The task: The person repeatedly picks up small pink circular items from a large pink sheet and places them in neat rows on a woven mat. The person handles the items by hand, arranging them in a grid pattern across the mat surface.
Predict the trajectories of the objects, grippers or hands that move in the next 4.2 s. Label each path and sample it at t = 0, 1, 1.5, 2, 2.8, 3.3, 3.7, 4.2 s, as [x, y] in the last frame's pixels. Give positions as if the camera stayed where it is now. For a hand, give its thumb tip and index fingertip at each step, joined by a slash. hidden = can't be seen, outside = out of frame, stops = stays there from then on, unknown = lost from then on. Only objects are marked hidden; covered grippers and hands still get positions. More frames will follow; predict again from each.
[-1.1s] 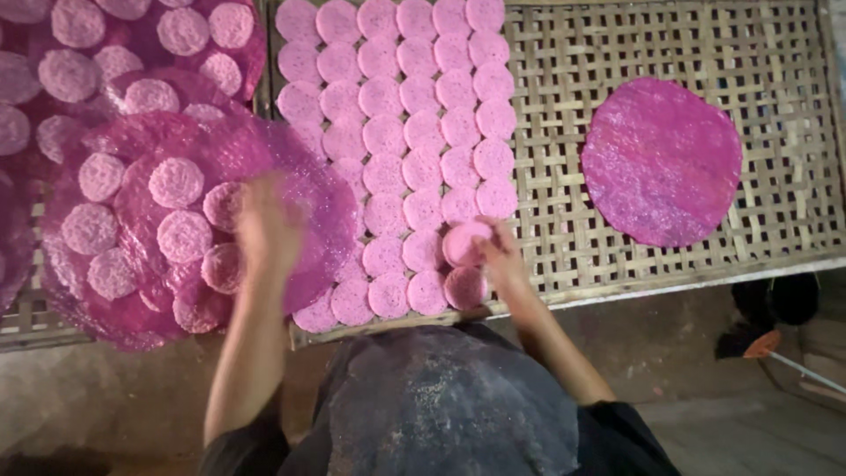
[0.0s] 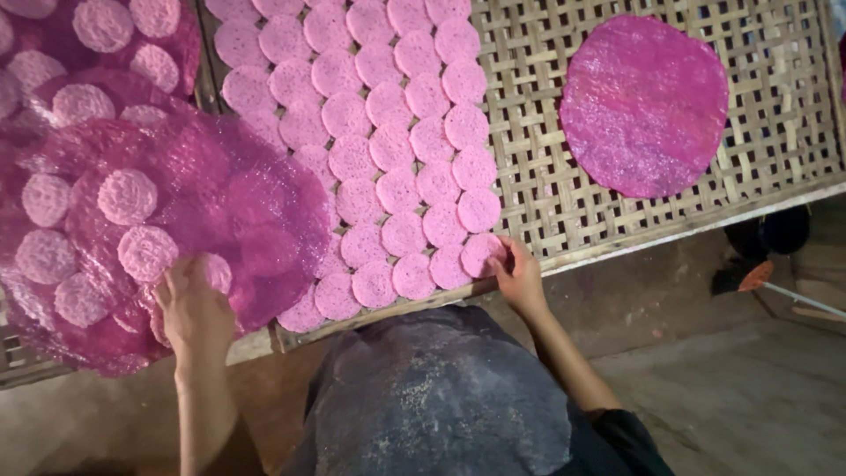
small pink disc: [127, 197] [127, 197] [127, 197] [434, 17] outside stops
small pink disc: [147, 253] [147, 253] [147, 253] [360, 177] [407, 56] outside outside outside
small pink disc: [208, 275] [391, 216] [391, 216] [391, 216] [391, 216] [391, 216] [394, 217] [495, 10]
round magenta mesh sheet: [205, 225] [201, 225] [414, 184] [415, 174] stops
left hand: [211, 297]/[198, 261] [300, 202]/[298, 189] [444, 208]/[431, 189] [360, 185]/[347, 181] [414, 86]/[404, 71] [361, 217]/[342, 192] [377, 229]/[364, 218] [400, 228]/[374, 198]
right hand: [493, 260]/[497, 241] [516, 188]/[515, 169] [417, 147]/[401, 130] [442, 12]/[439, 13] [434, 24]/[423, 39] outside [456, 40]/[458, 30] [490, 10]/outside

